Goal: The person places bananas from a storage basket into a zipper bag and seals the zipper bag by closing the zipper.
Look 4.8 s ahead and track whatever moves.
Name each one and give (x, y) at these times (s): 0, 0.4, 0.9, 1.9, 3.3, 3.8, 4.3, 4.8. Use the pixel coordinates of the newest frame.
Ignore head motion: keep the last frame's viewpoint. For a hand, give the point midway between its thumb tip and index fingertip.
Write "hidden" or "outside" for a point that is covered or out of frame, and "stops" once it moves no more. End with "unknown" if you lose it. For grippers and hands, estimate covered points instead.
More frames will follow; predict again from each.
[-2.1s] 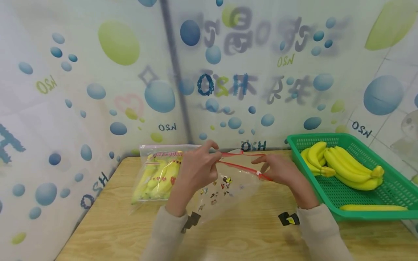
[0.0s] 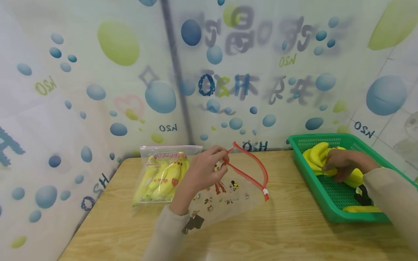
bunch of yellow bananas: (316, 159) (322, 161) (330, 160) (283, 150) (249, 175) (238, 184) (228, 191) (226, 194)
right hand: (324, 170) (326, 157) (332, 147) (290, 126) (248, 157) (240, 162) (232, 171) (231, 179)

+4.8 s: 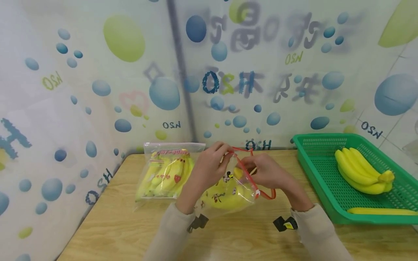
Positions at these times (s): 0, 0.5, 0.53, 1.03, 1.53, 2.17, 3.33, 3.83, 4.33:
bunch of yellow bananas: (362, 173) (362, 173) (362, 173) (362, 173) (362, 173) (362, 173) hidden hidden (358, 162)
right hand: (234, 177) (232, 180) (231, 180) (231, 181) (237, 173) (285, 154) unknown

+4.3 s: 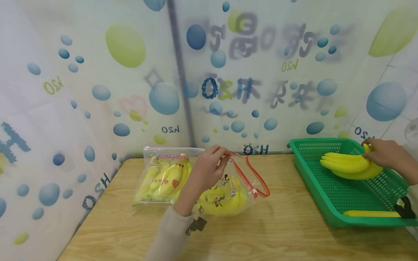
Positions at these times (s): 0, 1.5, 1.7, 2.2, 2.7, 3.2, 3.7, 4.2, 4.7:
bunch of yellow bananas: (352, 165) (274, 170) (270, 172) (265, 175) (262, 176) (255, 178) (244, 180) (234, 182) (232, 183)
right hand: (363, 149) (282, 147) (278, 150) (273, 150) (266, 155) (254, 162) (241, 170) (235, 172) (236, 172)

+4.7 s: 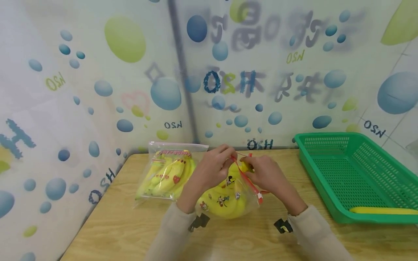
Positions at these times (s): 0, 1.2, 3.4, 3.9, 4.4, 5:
single yellow banana: (385, 211) (385, 211) (382, 211) (372, 199) (362, 189) (344, 152)
left hand: (232, 160) (233, 162) (225, 151) stops
right hand: (239, 168) (240, 169) (363, 210) unknown

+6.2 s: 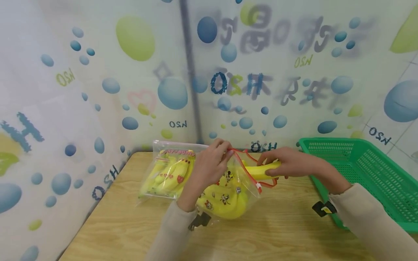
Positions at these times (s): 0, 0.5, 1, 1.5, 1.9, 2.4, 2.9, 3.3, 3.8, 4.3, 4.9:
clear Mickey zipper bag with red zip: (230, 186) (229, 185) (229, 186) (229, 185) (229, 185) (231, 186) (230, 185) (229, 184) (229, 181) (238, 182) (243, 186)
single yellow banana: (257, 173) (247, 173) (247, 169) (246, 167) (247, 168) (247, 170) hidden hidden hidden hidden hidden
left hand: (230, 152) (231, 152) (231, 153) (231, 153) (231, 153) (233, 153) (233, 153) (231, 151) (226, 145) (228, 152) (248, 155)
right hand: (258, 171) (244, 176) (241, 170) (245, 166) (245, 167) (244, 170) (249, 163) (256, 196) (260, 172) (269, 143) (270, 147)

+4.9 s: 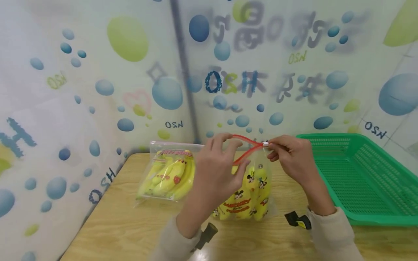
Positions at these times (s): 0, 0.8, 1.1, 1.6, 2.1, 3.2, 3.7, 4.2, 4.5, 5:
clear Mickey zipper bag with red zip: (239, 185) (248, 187) (247, 187) (244, 188) (245, 188) (248, 191) stops
left hand: (243, 153) (260, 149) (258, 149) (241, 152) (232, 151) (243, 155) (240, 155) (233, 156) (226, 156) (213, 155)
right hand: (265, 145) (268, 146) (268, 149) (274, 152) (284, 152) (247, 156) (249, 155) (251, 156) (255, 155) (257, 155)

